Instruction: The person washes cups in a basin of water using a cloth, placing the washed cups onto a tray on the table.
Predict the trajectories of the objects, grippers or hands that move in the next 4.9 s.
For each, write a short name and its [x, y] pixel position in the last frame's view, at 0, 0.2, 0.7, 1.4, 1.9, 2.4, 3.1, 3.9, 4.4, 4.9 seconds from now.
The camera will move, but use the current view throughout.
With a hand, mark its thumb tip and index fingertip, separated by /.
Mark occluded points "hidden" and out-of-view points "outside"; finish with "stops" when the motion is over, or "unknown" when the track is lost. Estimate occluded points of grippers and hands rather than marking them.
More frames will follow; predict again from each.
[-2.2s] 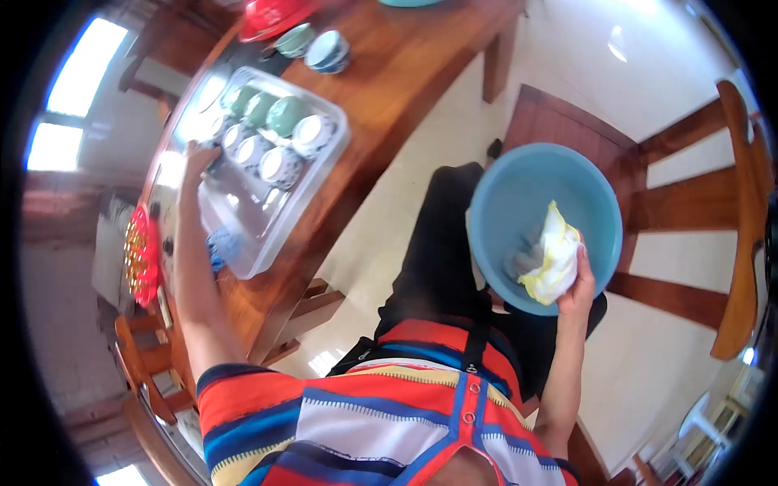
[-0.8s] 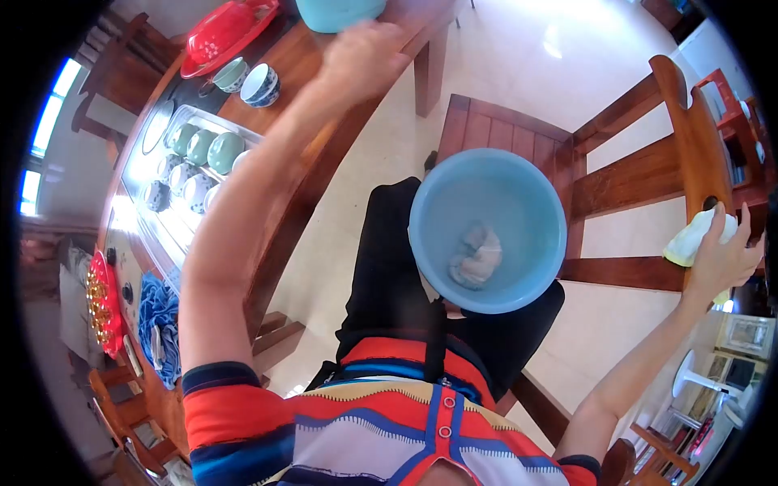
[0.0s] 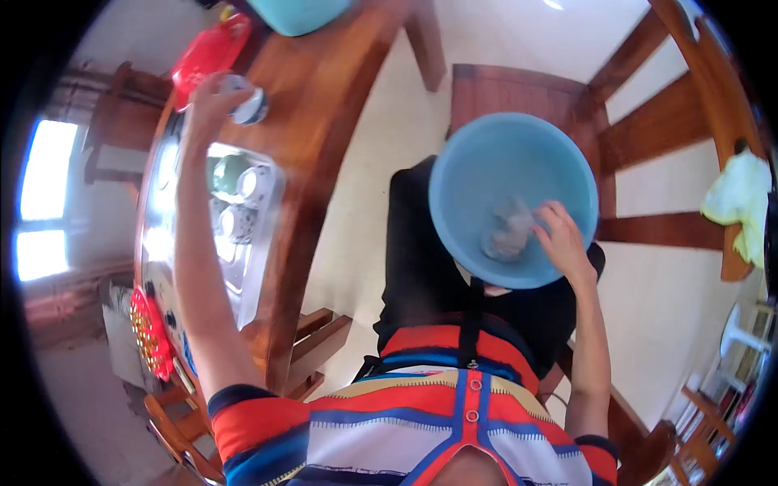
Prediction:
small white cup with blue pattern: [239, 92] [290, 43] [488, 198] [489, 200] [499, 198] [495, 198] [497, 199] [496, 190] [488, 184] [505, 198]
left hand: [248, 89]/[231, 73] [306, 49]/[291, 19] [497, 215]/[491, 186] [490, 177]/[489, 196] [500, 185]/[503, 197] [495, 180]/[499, 192] [496, 183]/[501, 195] [493, 173]/[497, 182] [493, 176]/[498, 183] [508, 204]/[507, 195]
right hand: [540, 227]/[540, 216] [529, 220]/[535, 207] [533, 203]/[540, 191] [513, 189]/[511, 182] [511, 177]/[509, 175] [506, 183]/[501, 174] [510, 182]/[506, 177] [513, 186]/[512, 178] [502, 186]/[499, 180] [518, 195]/[518, 190]

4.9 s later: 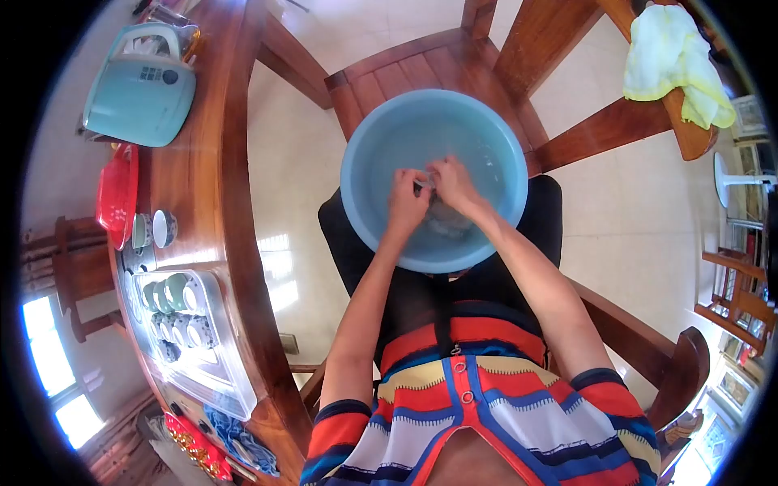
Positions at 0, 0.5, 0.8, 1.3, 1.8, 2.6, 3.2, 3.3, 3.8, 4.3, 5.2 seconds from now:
grey washcloth: [445, 216] [438, 221] [430, 204] [445, 220] [445, 229] [446, 222] [443, 230] stops
small white cup with blue pattern: [423, 183] [412, 188] [413, 187] [413, 183] [417, 186] [413, 182] [413, 182] [413, 184] [416, 183] [404, 187] [401, 184]
left hand: [428, 188]/[423, 180] [418, 192]/[411, 185] [418, 195]/[420, 179] [418, 193]/[411, 173] [419, 193]/[414, 181] [417, 190]/[406, 183] [422, 185]/[406, 173] [416, 178]/[405, 170] [410, 177]/[405, 171] stops
right hand: [435, 173]/[433, 168] [427, 188]/[421, 182] [423, 204]/[417, 187] [423, 180]/[427, 168] [426, 193]/[426, 186] [421, 186]/[422, 183] [438, 189]/[434, 169] [431, 194]/[425, 175] [425, 191]/[419, 173] [430, 210]/[411, 195] [436, 200]/[419, 183]

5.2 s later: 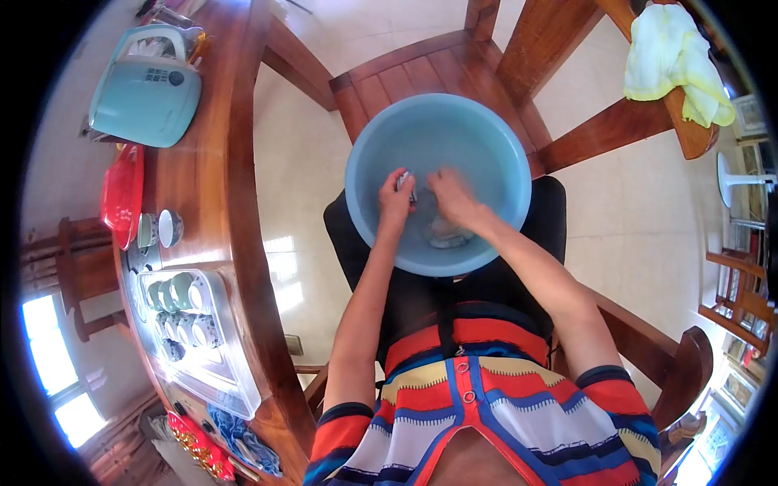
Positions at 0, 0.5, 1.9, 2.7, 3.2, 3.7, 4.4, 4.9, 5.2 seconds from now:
grey washcloth: [446, 231] [436, 224] [441, 221] [439, 222] [441, 223] [444, 224] [435, 212] [436, 222] [438, 230]
small white cup with blue pattern: [406, 186] [411, 189] [410, 182] [413, 181] [413, 192] [416, 192] [411, 190] [412, 191] [418, 199]
right hand: [441, 201]/[423, 185] [419, 202]/[409, 175] [428, 170]/[429, 176] [435, 207]/[429, 187] [431, 206]/[429, 187] [435, 217]/[437, 193] [429, 190]/[430, 183] [423, 196]/[415, 188] [430, 204]/[420, 197]

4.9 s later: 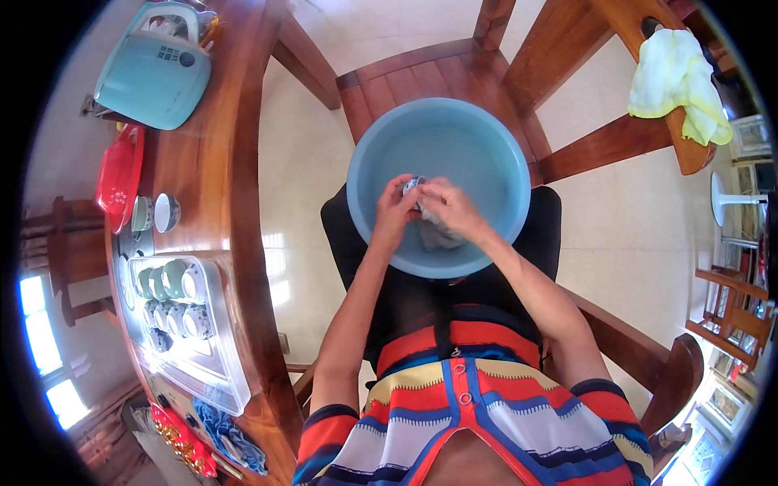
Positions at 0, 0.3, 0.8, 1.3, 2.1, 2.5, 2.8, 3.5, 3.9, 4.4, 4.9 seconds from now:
grey washcloth: [436, 224] [438, 232] [445, 227] [443, 232] [445, 236] [457, 227] [456, 225] [431, 214] [441, 221] [424, 217] [444, 201]
small white cup with blue pattern: [413, 192] [419, 200] [415, 193] [419, 198] [421, 201] [429, 208] [429, 206] [420, 202] [419, 197] [411, 195] [403, 194]
left hand: [416, 189]/[413, 178] [416, 187]/[417, 183] [417, 193]/[414, 180] [417, 191]/[418, 184] [416, 187]/[416, 182] [420, 188]/[424, 193] [421, 190]/[427, 202] [410, 189]/[423, 198] [400, 183]/[420, 190] [394, 182]/[416, 185] [387, 183]/[410, 184]
right hand: [425, 198]/[418, 190] [431, 206]/[422, 198] [426, 202]/[420, 200] [433, 211]/[425, 206] [431, 216]/[425, 205] [444, 209]/[442, 201] [443, 198]/[439, 190] [424, 188]/[423, 182] [425, 175]/[419, 174] [419, 195]/[414, 186] [406, 209]/[401, 207]

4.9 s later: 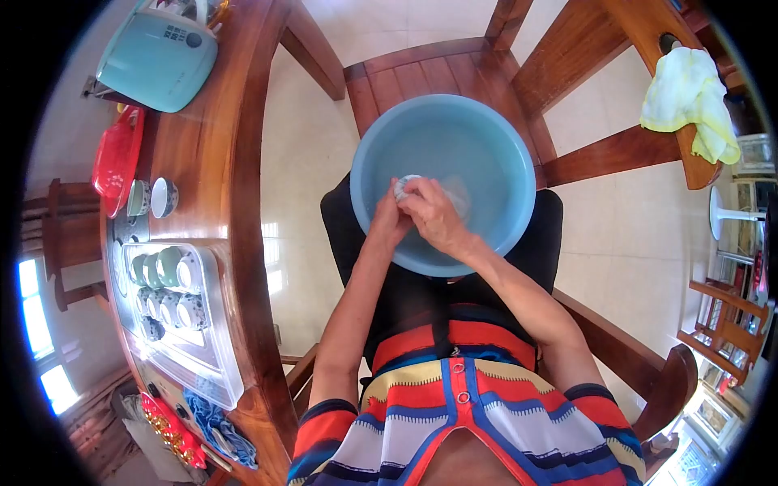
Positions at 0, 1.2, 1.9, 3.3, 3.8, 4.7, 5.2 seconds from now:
grey washcloth: [450, 199] [449, 199] [447, 216] [449, 200] [444, 197] [439, 223] [446, 225]
small white cup with blue pattern: [407, 190] [405, 182] [429, 201] [409, 189] [411, 190] [428, 205] [437, 207]
left hand: [391, 177]/[415, 179] [382, 176]/[407, 174] [415, 183]/[426, 194] [396, 178]/[416, 178] [394, 177]/[413, 179] [419, 186]/[431, 192] [425, 190]/[437, 195]
right hand: [411, 205]/[406, 202] [412, 197]/[408, 189] [427, 178]/[430, 175] [412, 200]/[413, 198] [419, 204]/[416, 201] [430, 184]/[430, 182] [437, 184]/[436, 182]

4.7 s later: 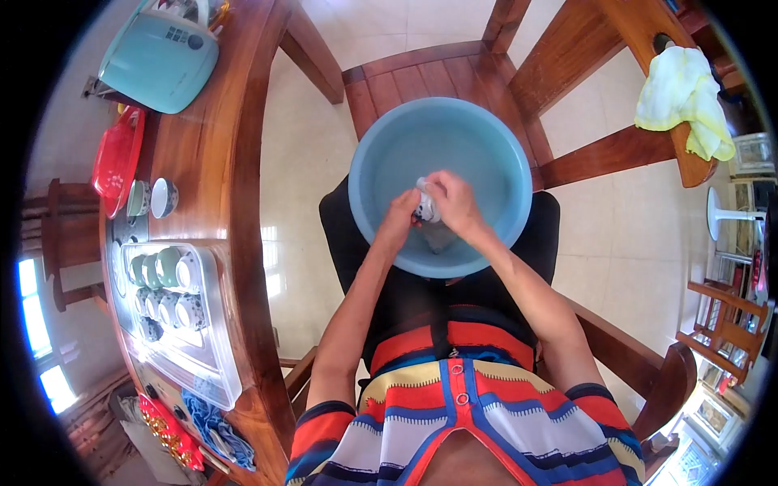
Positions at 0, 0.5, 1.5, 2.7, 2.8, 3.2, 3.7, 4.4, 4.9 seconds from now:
small white cup with blue pattern: [425, 207] [434, 209] [423, 204] [421, 207] [418, 205] [416, 200] [402, 187] [337, 243] [138, 355]
left hand: [417, 188]/[429, 194] [422, 192]/[434, 197] [424, 194]/[414, 189] [416, 186]/[422, 186] [413, 186]/[419, 184] [407, 183]/[412, 180] [376, 174]/[400, 169] [362, 251]/[335, 213] [138, 348]/[124, 343]
right hand: [428, 186]/[427, 184] [434, 186]/[433, 184] [433, 190]/[434, 189] [433, 208]/[431, 205] [428, 206]/[427, 203] [433, 201]/[433, 199] [441, 209]/[442, 205] [436, 215]/[434, 210] [432, 219]/[431, 213]

